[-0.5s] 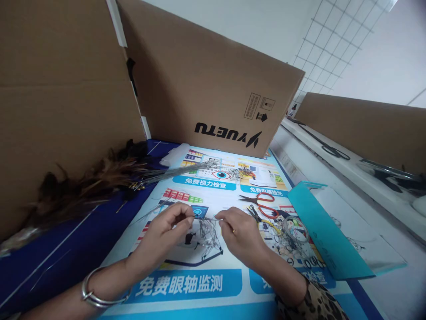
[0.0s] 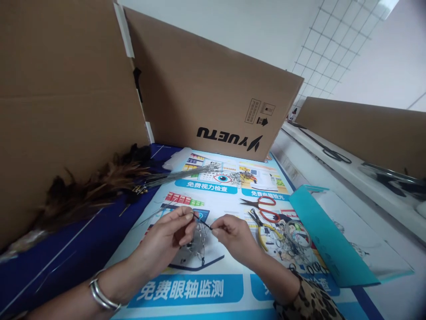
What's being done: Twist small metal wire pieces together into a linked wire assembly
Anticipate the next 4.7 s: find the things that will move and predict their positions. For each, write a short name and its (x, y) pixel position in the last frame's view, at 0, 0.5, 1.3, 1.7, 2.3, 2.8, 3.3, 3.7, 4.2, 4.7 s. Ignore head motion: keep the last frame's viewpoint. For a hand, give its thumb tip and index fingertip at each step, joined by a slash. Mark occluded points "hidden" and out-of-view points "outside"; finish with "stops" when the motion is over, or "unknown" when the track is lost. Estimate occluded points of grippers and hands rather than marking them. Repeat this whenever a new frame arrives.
tangled silver wire assembly: (198, 238) (210, 247) (207, 245) (208, 246) (201, 247) (200, 236) (202, 242) (198, 245) (204, 240) (200, 244)
left hand: (194, 214)/(197, 217) (204, 228)/(204, 234) (203, 235)/(201, 243) (203, 233)/(201, 240) (202, 224)/(201, 220) (196, 220)/(196, 218) (200, 230)/(202, 231) (198, 229)/(199, 229) (198, 245)/(206, 248) (209, 246)/(212, 235)
right hand: (216, 231)/(212, 231) (218, 232)/(218, 233) (214, 233)/(209, 234) (211, 234)/(205, 233) (213, 240)/(208, 244) (216, 229)/(214, 229) (213, 230)/(212, 230) (207, 231)/(210, 230) (205, 238)/(203, 241) (209, 234)/(211, 234)

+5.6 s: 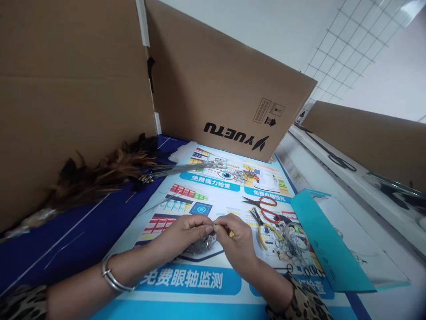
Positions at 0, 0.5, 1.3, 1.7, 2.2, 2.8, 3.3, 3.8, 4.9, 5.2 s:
tangled silver wire assembly: (203, 242) (199, 243) (202, 239) (202, 238) (204, 237) (200, 235) (199, 236) (203, 237) (204, 229) (200, 236)
left hand: (213, 226)/(215, 234) (212, 228)/(211, 233) (208, 232)/(205, 234) (206, 224)/(206, 228) (206, 226)/(205, 229) (205, 218)/(205, 225) (206, 219)/(205, 227) (205, 225)/(205, 232) (204, 223)/(203, 228) (206, 221)/(205, 228)
right hand: (219, 226)/(213, 228) (218, 227)/(212, 230) (214, 227)/(215, 223) (219, 221)/(215, 219) (213, 229)/(209, 229) (214, 237)/(216, 235) (219, 234)/(221, 231) (212, 240)/(209, 241) (211, 219)/(203, 218) (211, 223)/(204, 219)

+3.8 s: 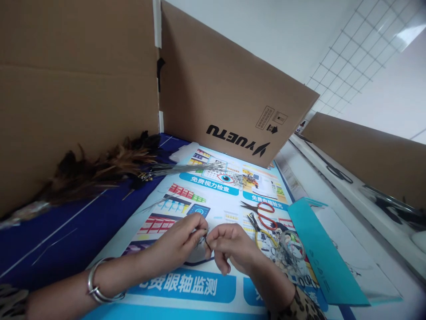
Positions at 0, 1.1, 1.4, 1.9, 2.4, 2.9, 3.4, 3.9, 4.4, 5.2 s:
tangled silver wire assembly: (202, 240) (202, 233) (198, 239) (191, 251) (196, 249) (201, 241) (199, 229) (204, 231) (202, 227) (207, 234)
left hand: (204, 228)/(203, 235) (203, 226)/(202, 231) (205, 224)/(203, 231) (206, 228)/(202, 233) (208, 234)/(206, 234) (204, 239)/(206, 241) (205, 227)/(212, 228) (199, 225)/(208, 227) (199, 226)/(204, 228) (202, 233)/(210, 234)
right hand: (211, 244)/(207, 245) (210, 223)/(202, 221) (210, 227)/(203, 222) (209, 229)/(204, 230) (214, 230)/(211, 233) (221, 227)/(220, 234) (231, 204)/(229, 207) (224, 220)/(219, 226) (214, 232)/(213, 240) (232, 222)/(230, 233)

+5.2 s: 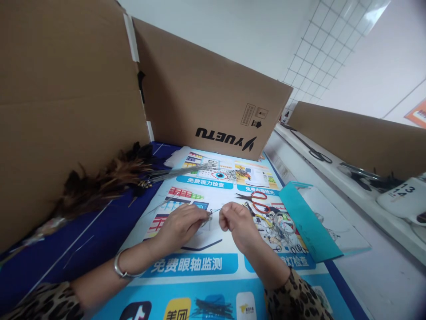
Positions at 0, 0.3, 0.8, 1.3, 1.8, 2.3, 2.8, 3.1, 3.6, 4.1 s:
tangled silver wire assembly: (206, 220) (205, 221) (208, 200) (199, 203) (206, 209) (207, 208) (207, 207) (205, 208) (211, 206) (214, 211)
left hand: (202, 220)/(209, 220) (205, 216)/(209, 221) (207, 215)/(205, 227) (208, 215)/(202, 229) (205, 214)/(205, 223) (206, 215)/(202, 224) (208, 220)/(210, 217) (207, 218)/(207, 218) (201, 221)/(204, 223) (200, 223)/(203, 226)
right hand: (225, 207)/(224, 215) (212, 218)/(212, 221) (209, 224)/(205, 221) (209, 226)/(204, 224) (205, 232)/(203, 236) (206, 227)/(205, 228) (209, 223)/(206, 224) (204, 231)/(204, 234) (212, 226)/(209, 228) (211, 225)/(210, 228)

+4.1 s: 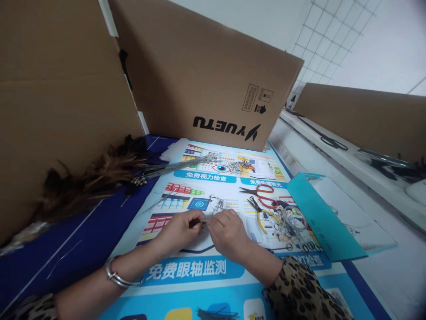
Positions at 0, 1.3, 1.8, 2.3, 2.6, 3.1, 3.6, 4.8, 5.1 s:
tangled silver wire assembly: (216, 209) (208, 211) (206, 213) (211, 208) (215, 210) (213, 213) (210, 209) (213, 211) (215, 214)
right hand: (213, 226)/(211, 229) (203, 233)/(199, 235) (202, 234)/(199, 234) (211, 225)/(208, 229) (213, 227)/(210, 229) (209, 235)/(208, 236) (211, 229)/(210, 230) (212, 229)/(211, 231) (212, 233)/(212, 236)

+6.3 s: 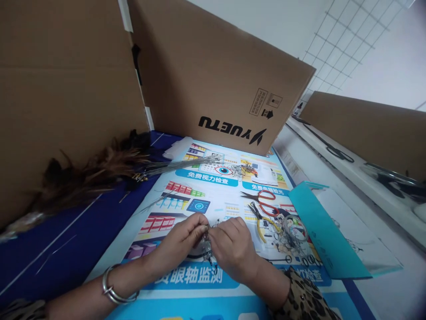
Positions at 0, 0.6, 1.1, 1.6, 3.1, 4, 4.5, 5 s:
tangled silver wire assembly: (207, 248) (207, 255) (209, 262) (212, 261) (209, 235) (207, 242) (206, 236) (207, 238)
left hand: (207, 226)/(204, 235) (208, 232)/(205, 241) (210, 239)/(206, 245) (210, 238)/(206, 245) (204, 236)/(203, 241) (209, 231)/(204, 238) (209, 224)/(201, 240) (209, 224)/(205, 235)
right hand: (213, 237)/(211, 239) (216, 238)/(214, 239) (214, 242)/(213, 244) (216, 237)/(217, 237) (217, 237)/(212, 239) (216, 234)/(210, 232) (214, 231)/(209, 229) (215, 228)/(212, 225)

